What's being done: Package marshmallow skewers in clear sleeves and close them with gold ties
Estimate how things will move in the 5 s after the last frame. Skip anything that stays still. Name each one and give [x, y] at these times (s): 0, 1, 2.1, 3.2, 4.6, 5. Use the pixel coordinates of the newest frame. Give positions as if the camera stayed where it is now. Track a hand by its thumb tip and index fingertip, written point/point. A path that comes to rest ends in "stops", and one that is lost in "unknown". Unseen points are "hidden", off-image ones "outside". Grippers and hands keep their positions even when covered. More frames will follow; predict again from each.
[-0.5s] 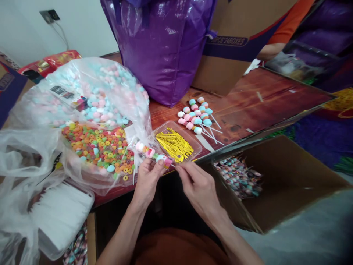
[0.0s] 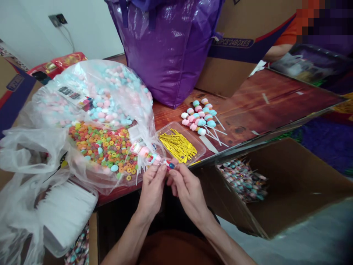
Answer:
marshmallow skewer: [149, 155] [149, 143] [165, 150] [169, 147] hidden hidden
clear printed sleeve: [149, 155] [149, 140] [165, 147] [170, 143] hidden hidden
gold twist tie: hidden hidden [162, 171] [169, 164] hidden hidden
left hand: [168, 164]/[172, 160] [151, 156]/[149, 162] [161, 165]/[158, 170] [169, 163]/[169, 162] [141, 151]/[142, 155] [147, 157]/[146, 160]
right hand: [170, 171]/[169, 180] [178, 132]/[173, 132] [166, 166]/[167, 172] [176, 167]/[167, 168] [180, 173]/[176, 170] [163, 160]/[161, 166]

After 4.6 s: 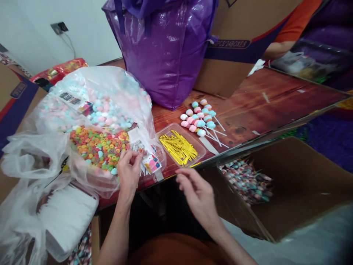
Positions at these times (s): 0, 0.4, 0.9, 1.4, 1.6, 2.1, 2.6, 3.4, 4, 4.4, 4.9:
marshmallow skewer: [198, 123] [198, 123] [198, 123] [198, 123] [198, 123] [186, 152] [179, 168] [165, 167] [161, 164] [153, 157] [151, 154]
clear printed sleeve: [141, 152] [142, 154] [158, 163] [155, 155] [153, 153] [150, 153] [151, 160] [153, 160] [156, 159] [152, 155] [150, 153]
left hand: [141, 154]/[141, 158] [146, 160]/[146, 163] [150, 157]/[152, 162] [143, 150]/[141, 154] [139, 150]/[141, 152] [134, 152]/[140, 153] [140, 152]/[142, 154] [153, 155]/[152, 155] [157, 155]/[158, 156] [158, 156]/[160, 156] [163, 164]/[167, 166]
right hand: [179, 176]/[176, 172] [161, 163]/[160, 169] [175, 160]/[180, 178] [198, 130]/[200, 135] [208, 128]/[208, 131] [211, 169]/[204, 169] [208, 176]/[200, 178] [185, 181]/[192, 195] [177, 179]/[176, 192] [173, 177]/[173, 191] [165, 174]/[165, 184]

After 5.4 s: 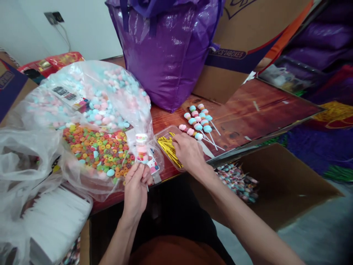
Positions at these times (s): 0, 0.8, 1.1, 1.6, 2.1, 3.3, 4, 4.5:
marshmallow skewer: [142, 150] [148, 146] [151, 146] [163, 148] [172, 153] [197, 176] [257, 177] hidden
clear printed sleeve: [142, 147] [149, 143] [151, 143] [164, 145] [172, 151] [197, 173] [258, 177] hidden
gold twist tie: hidden hidden [172, 149] [154, 160] [169, 171] [203, 186] hidden hidden
clear printed sleeve: hidden hidden hidden hidden hidden hidden [144, 156] [153, 168]
left hand: [148, 164]/[144, 173] [151, 158]/[148, 162] [153, 156]/[149, 158] [162, 160]/[158, 164] [170, 167]/[167, 171] [196, 183]/[202, 200] [149, 161]/[151, 157] [152, 163]/[152, 163]
right hand: [174, 144]/[172, 148] [177, 142]/[175, 147] [172, 149]/[170, 154] [165, 163]/[165, 169] [173, 169]/[175, 175] [213, 190]/[206, 192] [247, 187]/[243, 187] [158, 176]/[159, 168]

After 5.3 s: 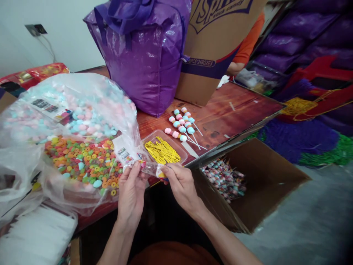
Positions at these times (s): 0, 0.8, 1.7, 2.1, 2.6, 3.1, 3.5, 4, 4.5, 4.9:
marshmallow skewer: [176, 135] [176, 135] [161, 168] [148, 167] [138, 164] [131, 160] [132, 155] [143, 153] [150, 155] [151, 154]
clear printed sleeve: [149, 169] [139, 157] [144, 163] [143, 164] [140, 165] [131, 160] [132, 152] [144, 151] [151, 151] [152, 151]
gold twist tie: hidden hidden hidden hidden hidden hidden hidden [170, 150] [142, 172] [143, 170]
left hand: [142, 163]/[139, 167] [127, 154]/[127, 157] [135, 158]/[136, 159] [144, 160]/[145, 160] [146, 166]/[151, 163] [144, 172]/[149, 168] [132, 167]/[135, 171] [140, 164]/[140, 166] unknown
right hand: [162, 166]/[167, 184] [191, 140]/[189, 144] [183, 173]/[180, 178] [169, 176]/[165, 181] [162, 182]/[163, 191] [150, 174]/[150, 191] [172, 153]/[171, 157] [169, 151]/[167, 152] [148, 171]/[152, 179] [151, 173]/[152, 179]

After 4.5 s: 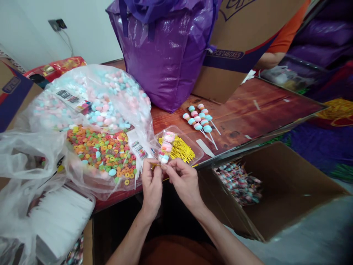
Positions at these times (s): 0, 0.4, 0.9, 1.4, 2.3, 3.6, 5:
marshmallow skewer: [167, 149] [167, 148] [169, 148] [175, 154] [175, 148] hidden hidden
clear printed sleeve: [167, 146] [168, 145] [170, 146] [177, 151] [175, 145] hidden hidden
gold twist tie: [157, 165] [158, 163] [157, 160] [171, 171] [172, 165] hidden hidden
clear printed sleeve: hidden hidden hidden hidden hidden [145, 155] [166, 163]
right hand: [164, 165]/[167, 173] [167, 167]/[167, 173] [169, 165]/[169, 171] [173, 170]/[176, 176] [177, 169]/[171, 171] [224, 176]/[220, 174] [183, 156]/[188, 173]

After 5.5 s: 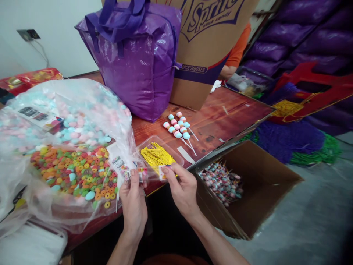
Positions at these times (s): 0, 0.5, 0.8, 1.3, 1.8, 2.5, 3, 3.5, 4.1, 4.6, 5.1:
marshmallow skewer: [176, 132] [176, 132] [177, 133] [167, 164] [169, 168] [170, 169] [164, 175] [164, 176] [162, 175] [157, 178] [148, 179]
clear printed sleeve: [150, 173] [148, 168] [144, 168] [134, 166] [135, 168] [137, 169] [131, 172] [132, 172] [133, 171] [132, 172] [129, 169]
left hand: [137, 168]/[138, 166] [133, 162]/[131, 167] [130, 162]/[128, 169] [120, 164]/[120, 169] [120, 166]/[121, 171] [122, 165]/[123, 170] [116, 169]/[116, 170] [118, 169]/[119, 172] [119, 170]/[122, 177] [124, 167]/[124, 167] [132, 168]/[136, 168]
right hand: [165, 166]/[171, 183] [181, 143]/[181, 147] [185, 139]/[184, 142] [195, 168]/[193, 173] [200, 174]/[197, 178] [201, 175]/[199, 178] [193, 181]/[191, 186] [190, 182]/[189, 188] [189, 182]/[189, 190] [184, 183]/[183, 189] [173, 189]/[172, 195]

